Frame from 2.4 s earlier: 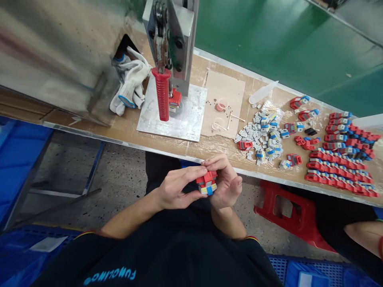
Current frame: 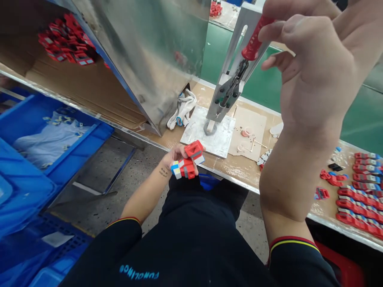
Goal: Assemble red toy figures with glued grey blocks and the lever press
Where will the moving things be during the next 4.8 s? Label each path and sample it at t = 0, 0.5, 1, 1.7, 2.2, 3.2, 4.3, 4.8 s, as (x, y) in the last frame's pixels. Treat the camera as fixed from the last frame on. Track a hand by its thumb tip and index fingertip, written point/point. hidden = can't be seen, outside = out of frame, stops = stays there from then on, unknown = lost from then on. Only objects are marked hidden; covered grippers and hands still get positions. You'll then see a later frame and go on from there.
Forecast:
red toy figure with grey-blue block: (183, 169) (194, 183) (206, 198) (192, 179) (197, 162) (213, 120) stops
red toy figure with grey-blue block: (194, 151) (205, 192) (257, 184) outside (297, 114) (331, 133) stops
red-handled press lever: (257, 36) (275, 18) stops
right hand: (284, 32)/outside (203, 208)/(200, 176) (271, 207)/(265, 175) (377, 113)/(379, 103) (300, 101)/(303, 101) (211, 123)/(217, 116) (212, 127)/(218, 119) (220, 126)/(228, 111)

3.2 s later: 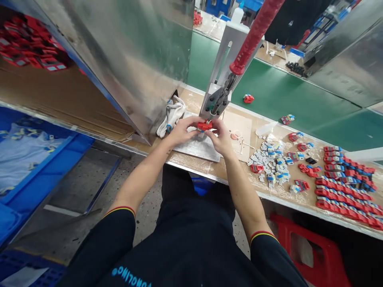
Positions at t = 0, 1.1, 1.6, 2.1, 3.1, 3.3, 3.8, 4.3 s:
red-handled press lever: (256, 33) (256, 33) (256, 33) (259, 42) (214, 134) (215, 130) (215, 127) (220, 125)
left hand: (202, 132)/(204, 124) (206, 135)/(206, 122) (204, 135)/(206, 123) (203, 134)/(205, 124) (202, 134)/(207, 125) (203, 135)/(207, 126) (198, 137)/(209, 123) (194, 134)/(208, 125)
right hand: (203, 129)/(207, 121) (203, 133)/(208, 125) (211, 132)/(218, 117) unknown

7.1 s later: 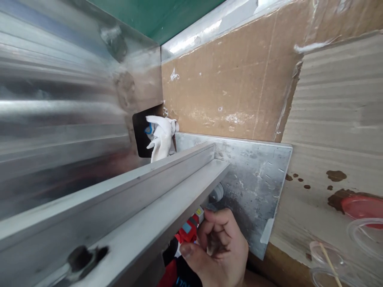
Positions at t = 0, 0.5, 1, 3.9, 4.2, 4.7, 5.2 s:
red toy figure with grey-blue block: (189, 228) (189, 227) (187, 230) hidden (183, 232) stops
right hand: (181, 244)/(195, 222) (175, 246)/(195, 220) (179, 247)/(202, 206) outside unknown

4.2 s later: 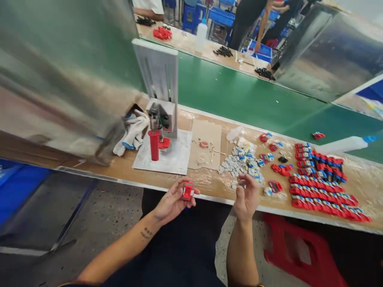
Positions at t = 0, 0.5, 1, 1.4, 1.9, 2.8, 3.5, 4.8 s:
red toy body with open socket: (187, 192) (182, 176) (185, 162) stops
wooden cotton swab: hidden hidden (210, 163) (205, 159) (207, 158) (211, 156) (196, 160) (207, 157)
left hand: (183, 189)/(189, 181) (191, 184)/(190, 164) (191, 166)/(191, 156) (188, 167)/(185, 157) (185, 166)/(183, 158) (188, 167)/(187, 158) stops
right hand: (236, 186)/(240, 176) (209, 152)/(208, 148) (204, 167)/(204, 162) (201, 157)/(200, 159) (204, 154)/(207, 157) (211, 153)/(219, 156) (194, 157)/(202, 162) (205, 154)/(211, 158)

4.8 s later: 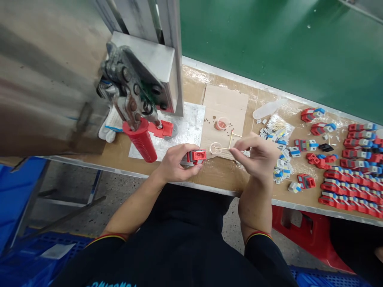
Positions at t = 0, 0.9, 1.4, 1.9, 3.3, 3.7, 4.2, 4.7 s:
wooden cotton swab: (227, 149) (211, 159) (225, 157) (222, 149) (218, 157) (221, 157) (220, 149) (220, 158)
right hand: (227, 147)/(235, 153) (210, 159)/(221, 164) (224, 158)/(237, 163) (221, 146)/(226, 152) (216, 157)/(228, 163) (222, 157)/(234, 164) (220, 146)/(224, 152) (221, 158)/(233, 163)

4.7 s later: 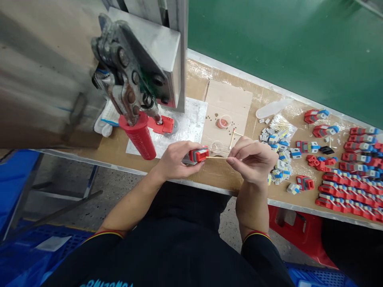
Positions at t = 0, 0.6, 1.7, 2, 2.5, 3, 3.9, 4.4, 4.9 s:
red toy body with open socket: (198, 155) (198, 155) (195, 154) (201, 173) (201, 191) (197, 194) (194, 201) (193, 203) (198, 221)
wooden cotton swab: (222, 158) (217, 159) (224, 150) stops
grey block with blue and yellow patches: (266, 181) (266, 181) (266, 181) (266, 181) (272, 180) (253, 214) (230, 208) (226, 208) (226, 213)
left hand: (202, 160)/(205, 150) (202, 160)/(204, 150) (198, 160)/(197, 149) (207, 184)/(204, 166) (205, 206)/(202, 186) (201, 210)/(201, 185) (195, 203)/(202, 195) (193, 205)/(201, 197) (199, 231)/(207, 215)
right hand: (223, 158)/(235, 164) (215, 159)/(228, 165) (360, 176)/(339, 173) (271, 193)/(268, 186) (268, 179)/(271, 174) (252, 219)/(258, 210) (217, 213)/(231, 204) (219, 217)/(223, 202) (224, 221)/(228, 206)

